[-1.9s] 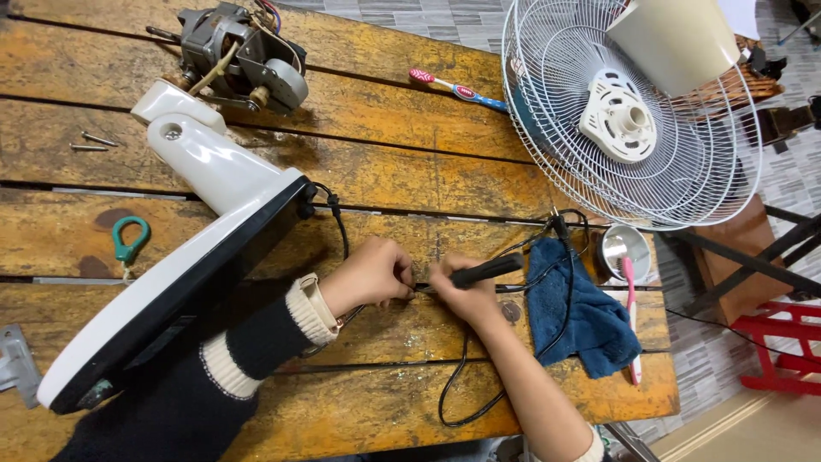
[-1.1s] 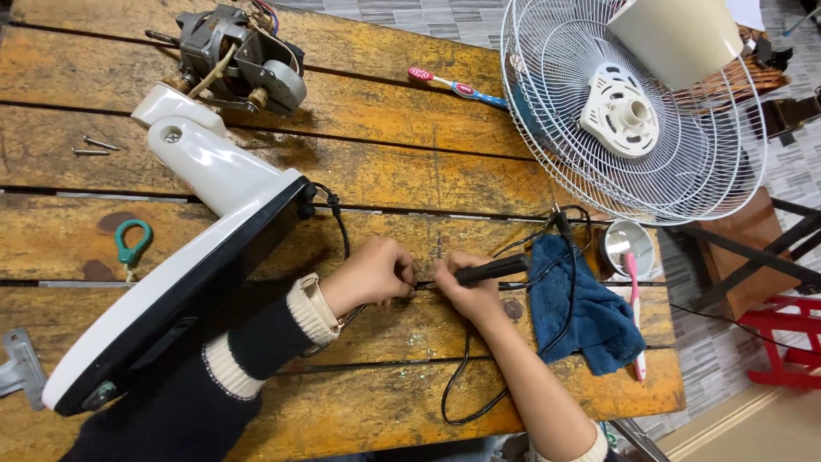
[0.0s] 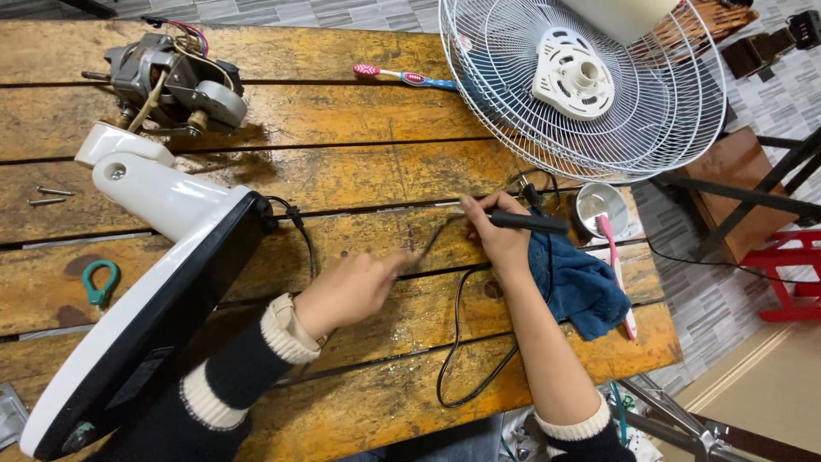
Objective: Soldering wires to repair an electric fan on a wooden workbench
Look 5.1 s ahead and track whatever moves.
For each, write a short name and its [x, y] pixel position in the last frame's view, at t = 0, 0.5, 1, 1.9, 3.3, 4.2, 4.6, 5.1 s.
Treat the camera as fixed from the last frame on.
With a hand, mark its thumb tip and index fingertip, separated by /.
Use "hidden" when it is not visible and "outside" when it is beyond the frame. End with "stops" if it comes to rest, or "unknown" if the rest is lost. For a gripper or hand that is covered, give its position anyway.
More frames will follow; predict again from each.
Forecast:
black soldering iron: [516, 221] [495, 217] [494, 221] [485, 223] [475, 235] [471, 228] [467, 230] [490, 231]
black fan power cord: [418, 259] [439, 251] [439, 252] [436, 258] [435, 281] [437, 280] [437, 281] [443, 273]
left hand: [385, 281]/[408, 264] [426, 302]/[437, 274] [423, 297]/[436, 271] [420, 297]/[434, 274] [424, 319]/[426, 297] [426, 317]/[429, 296] [425, 316]/[430, 295] [437, 315]/[441, 278]
right hand: [457, 200]/[469, 212] [448, 211]/[463, 234] [447, 218]/[465, 236] [443, 229]/[457, 242] [438, 245]/[455, 258] [438, 238]/[454, 250] [436, 241]/[451, 253] [444, 239]/[467, 251]

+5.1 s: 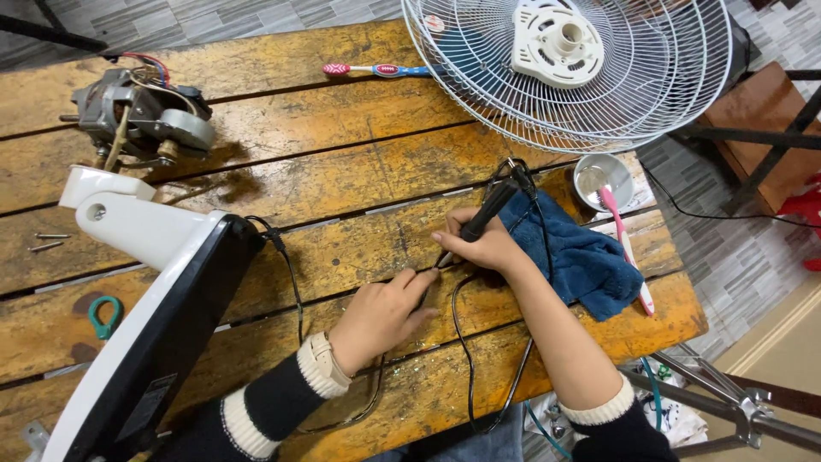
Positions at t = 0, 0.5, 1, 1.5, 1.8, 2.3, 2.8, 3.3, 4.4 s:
black soldering iron: [481, 219] [481, 225] [478, 231] [476, 234] [481, 231] [499, 210] [493, 217] [470, 233] [470, 228]
black fan power cord: [435, 269] [431, 265] [426, 267] [427, 265] [427, 265] [418, 271] [411, 266] [417, 268] [420, 267]
left hand: [433, 313]/[434, 274] [415, 309]/[424, 279] [405, 306]/[423, 274] [407, 305]/[424, 274] [409, 304]/[423, 273] [411, 297]/[406, 288] [402, 276]/[409, 263] [396, 288]/[402, 286] [402, 294]/[412, 292]
right hand: [435, 233]/[460, 242] [436, 230]/[460, 244] [430, 241]/[457, 250] [426, 243]/[453, 255] [430, 241]/[454, 252] [445, 203]/[449, 216] [436, 212]/[448, 227] [431, 232]/[447, 250] [434, 234]/[450, 251]

